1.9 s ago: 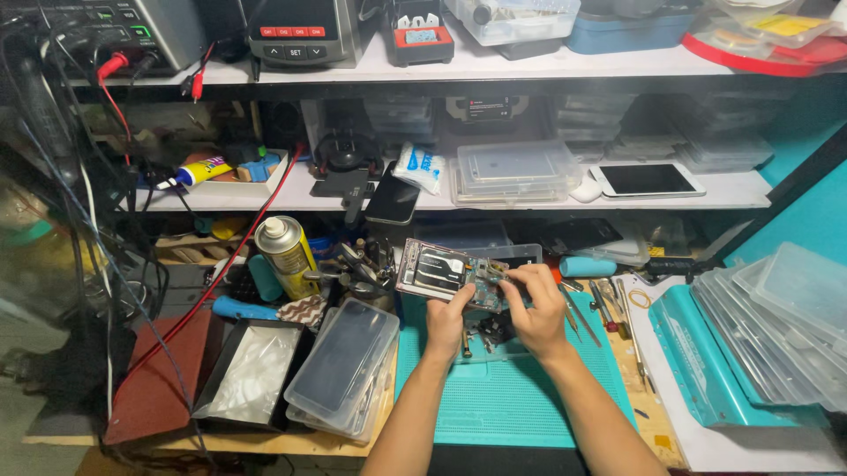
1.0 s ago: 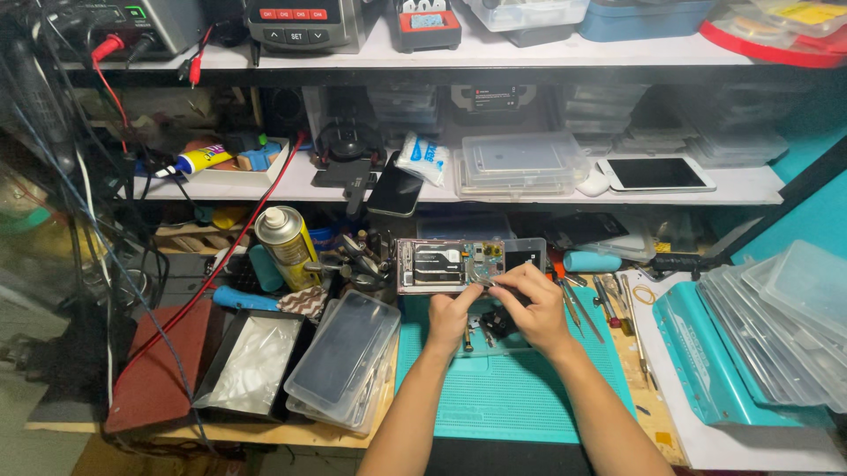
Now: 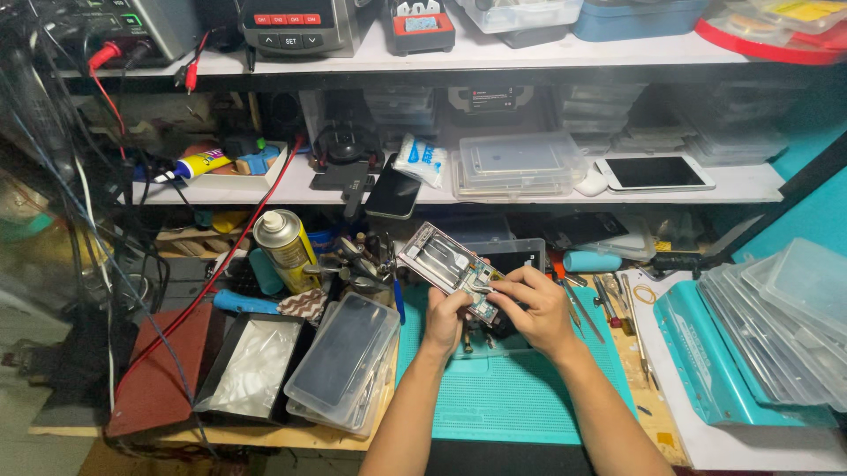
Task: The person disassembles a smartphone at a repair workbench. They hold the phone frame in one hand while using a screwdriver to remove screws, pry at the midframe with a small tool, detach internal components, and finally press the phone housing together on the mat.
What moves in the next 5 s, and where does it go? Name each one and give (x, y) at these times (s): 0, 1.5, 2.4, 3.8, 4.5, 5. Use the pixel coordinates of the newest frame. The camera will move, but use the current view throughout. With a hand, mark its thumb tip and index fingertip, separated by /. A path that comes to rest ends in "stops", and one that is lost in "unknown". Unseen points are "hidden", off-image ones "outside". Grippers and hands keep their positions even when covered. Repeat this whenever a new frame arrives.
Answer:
opened smartphone frame with exposed circuit board: (453, 270) (456, 270) (460, 267) (420, 299) (403, 300) (410, 302)
metal tweezers: (498, 290) (501, 294) (525, 258) (510, 286) (470, 292) (474, 290)
small silver cover plate: (418, 243) (420, 244) (420, 246) (465, 272) (439, 261) (445, 262)
thin flex ribbon cable: (445, 253) (448, 254) (450, 251) (439, 290) (418, 288) (425, 288)
left hand: (468, 296)/(477, 260) (462, 293)/(483, 267) (460, 275)/(479, 264) (450, 286)/(448, 254) (428, 279)/(425, 248) (436, 279)/(424, 247)
right hand: (493, 295)/(493, 283) (494, 298)/(493, 286) (527, 267)/(531, 262) (492, 286)/(496, 266) (473, 303)/(468, 283) (476, 302)/(470, 283)

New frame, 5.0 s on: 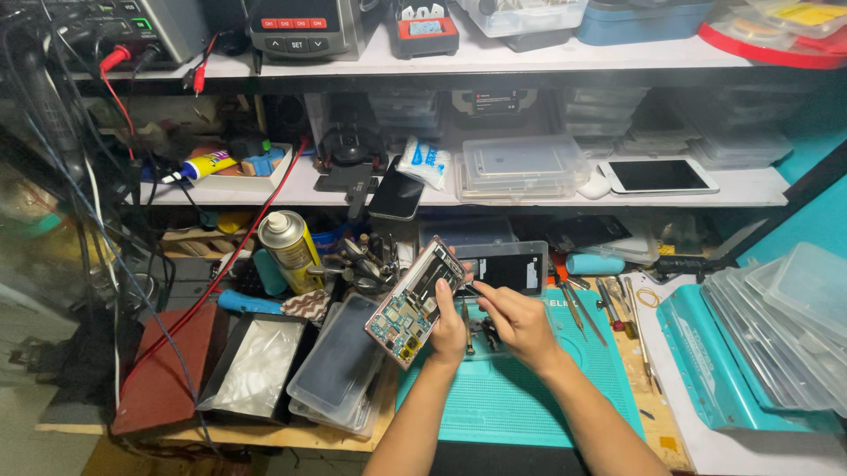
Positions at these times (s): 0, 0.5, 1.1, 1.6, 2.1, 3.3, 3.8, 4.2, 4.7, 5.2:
opened smartphone frame with exposed circuit board: (416, 301) (417, 305) (401, 297) (395, 294) (399, 291) (409, 285) (403, 285) (398, 290) (409, 287) (406, 285)
metal tweezers: (479, 290) (475, 294) (467, 293) (464, 289) (476, 295) (478, 292) (475, 293) (490, 288) (505, 280) (477, 361)
small silver cover plate: (450, 262) (446, 264) (438, 266) (436, 265) (444, 264) (453, 260) (447, 260) (476, 395) (476, 395) (482, 401)
thin flex ribbon cable: (430, 288) (429, 289) (417, 285) (412, 283) (417, 283) (428, 279) (423, 278) (416, 283) (429, 278) (424, 272)
left hand: (441, 278)/(430, 247) (442, 281)/(442, 255) (428, 280)/(420, 253) (426, 277)/(423, 251) (445, 279)/(424, 244) (455, 279)/(433, 241) (452, 281)/(428, 241) (453, 279)/(431, 243) (461, 270)/(432, 241) (453, 265)/(435, 242)
right hand: (481, 302)/(475, 283) (476, 303)/(474, 282) (466, 301)/(465, 280) (467, 302)/(464, 284) (473, 295)/(468, 295) (481, 289)/(476, 304) (476, 289)/(471, 305) (481, 292)/(482, 298) (488, 285)/(492, 284) (469, 382)/(485, 363)

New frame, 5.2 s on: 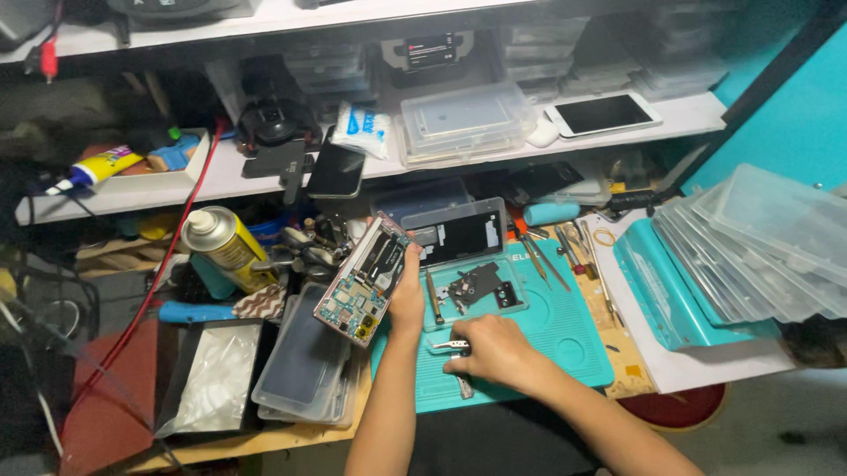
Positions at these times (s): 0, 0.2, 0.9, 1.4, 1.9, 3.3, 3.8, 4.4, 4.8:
opened smartphone frame with exposed circuit board: (365, 279) (375, 273) (380, 263) (408, 270) (407, 266) (378, 274) (400, 263) (420, 263) (421, 262)
metal tweezers: (454, 345) (453, 339) (465, 244) (498, 246) (495, 248) (451, 262) (462, 267) stops
small silver cover plate: (464, 385) (463, 361) (460, 304) stops
thin flex ribbon cable: (384, 262) (394, 256) (401, 251) (432, 266) (423, 266) (395, 272) hidden hidden hidden
left hand: (413, 249)/(390, 227) (424, 244)/(398, 219) (435, 244)/(410, 215) (467, 278)/(454, 233) (442, 258)/(433, 225) (410, 262)/(398, 233) (435, 260)/(426, 229) (455, 267)/(448, 236) (455, 266)/(449, 240)
right hand: (448, 369)/(463, 345) (461, 354)/(466, 338) (458, 255)/(464, 251) (472, 248)/(466, 244) (470, 258)/(467, 253) (453, 270)/(446, 250) (457, 277)/(453, 256) (451, 274)/(454, 261) (450, 273)/(454, 261)

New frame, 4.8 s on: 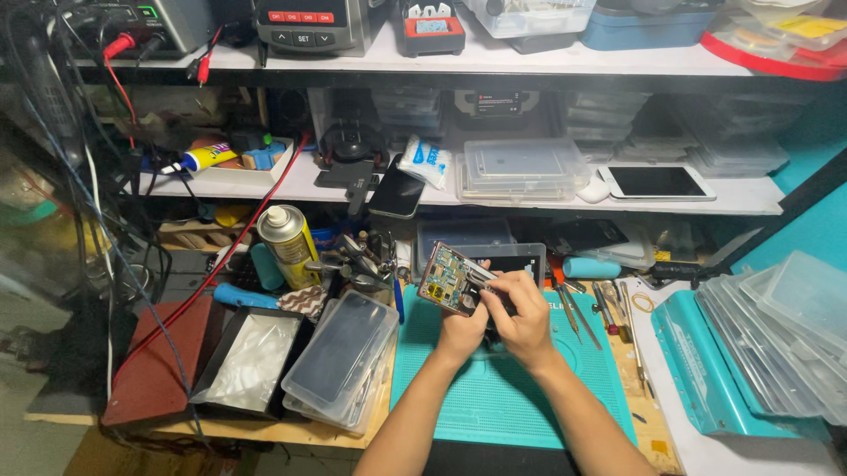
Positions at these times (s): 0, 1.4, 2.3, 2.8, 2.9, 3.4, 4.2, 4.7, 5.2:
opened smartphone frame with exposed circuit board: (461, 282) (421, 281) (421, 283) (426, 281) (431, 280) (456, 282) (406, 279) (388, 302) (493, 281)
metal tweezers: (492, 288) (487, 283) (487, 280) (489, 278) (490, 279) (482, 274) (499, 278) (498, 301) (556, 300)
thin flex ribbon cable: hidden (434, 281) (434, 284) (438, 282) (442, 281) hidden hidden hidden (497, 289)
left hand: (490, 290)/(488, 266) (451, 276)/(442, 251) (451, 277)/(442, 252) (455, 277)/(446, 251) (461, 279)/(452, 254) (483, 291)/(478, 267) (433, 273)/(421, 248) (421, 302)/(414, 275) (515, 298)/(510, 275)
right hand: (485, 293)/(490, 283) (489, 290)/(490, 274) (491, 289)/(492, 274) (486, 288)/(489, 265) (486, 289)/(486, 265) (488, 289)/(484, 266) (510, 286)/(508, 276) (508, 311)/(508, 300) (539, 300)/(538, 290)

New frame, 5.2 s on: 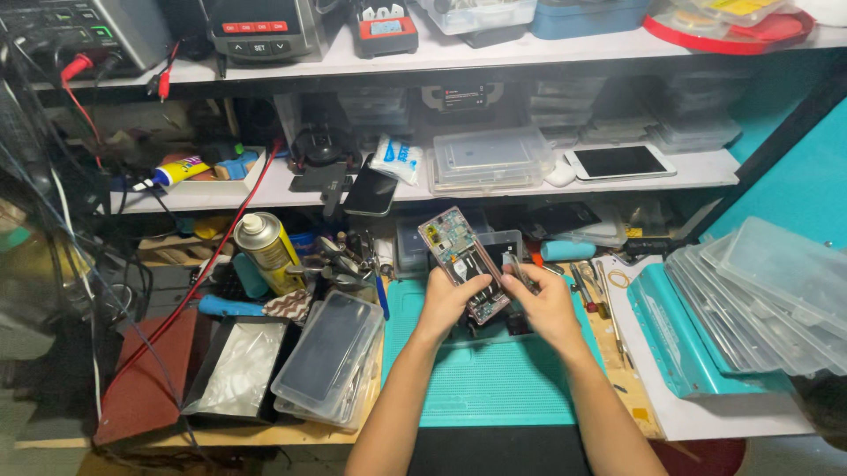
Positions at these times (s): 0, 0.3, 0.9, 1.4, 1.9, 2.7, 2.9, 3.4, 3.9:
opened smartphone frame with exposed circuit board: (464, 264) (463, 267) (427, 267) (416, 271) (414, 273) (408, 271) (407, 271) (410, 274) (394, 265)
metal tweezers: (523, 276) (512, 283) (459, 306) (448, 319) (447, 315) (446, 317) (444, 316) (440, 307) (475, 291)
thin flex ribbon cable: (468, 271) (461, 283) (434, 282) (425, 285) (425, 286) (424, 285) (423, 285) (431, 290) (450, 274)
left hand: (486, 279)/(480, 258) (437, 258)/(480, 251) (422, 273)/(447, 246) (412, 275)/(432, 252) (412, 275)/(427, 252) (411, 273)/(415, 249) (411, 271)/(410, 249) (413, 266)/(415, 249) (402, 260)/(407, 245)
right hand: (507, 278)/(507, 269) (490, 294)/(488, 286) (459, 320)/(452, 302) (453, 328)/(446, 311) (449, 327)/(445, 312) (442, 324)/(439, 308) (441, 324)/(440, 308) (442, 312)/(440, 299) (491, 298)/(490, 291)

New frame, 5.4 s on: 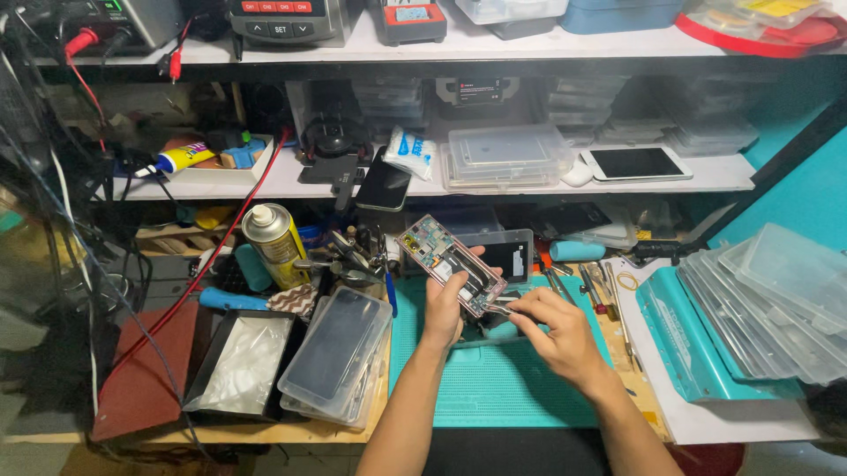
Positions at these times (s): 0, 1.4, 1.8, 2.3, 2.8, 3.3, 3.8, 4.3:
opened smartphone frame with exposed circuit board: (453, 264) (440, 268) (447, 266) (474, 270) (492, 263) (483, 275) (494, 273) (485, 256)
metal tweezers: (504, 307) (502, 307) (507, 301) (533, 289) (490, 267) (556, 267) (528, 277) (536, 257)
left hand: (465, 274)/(477, 249) (455, 276)/(472, 255) (460, 269)/(466, 261) (455, 261)/(469, 247) (476, 273)/(480, 269) (495, 284)/(482, 252) (507, 289)/(488, 252) (492, 279)/(501, 266)
right hand: (517, 318)/(514, 306) (516, 318)/(514, 305) (525, 308)/(518, 298) (516, 297)/(517, 276) (488, 285)/(494, 266) (535, 287)/(532, 287) (514, 282)/(504, 290) (543, 268)/(528, 268)

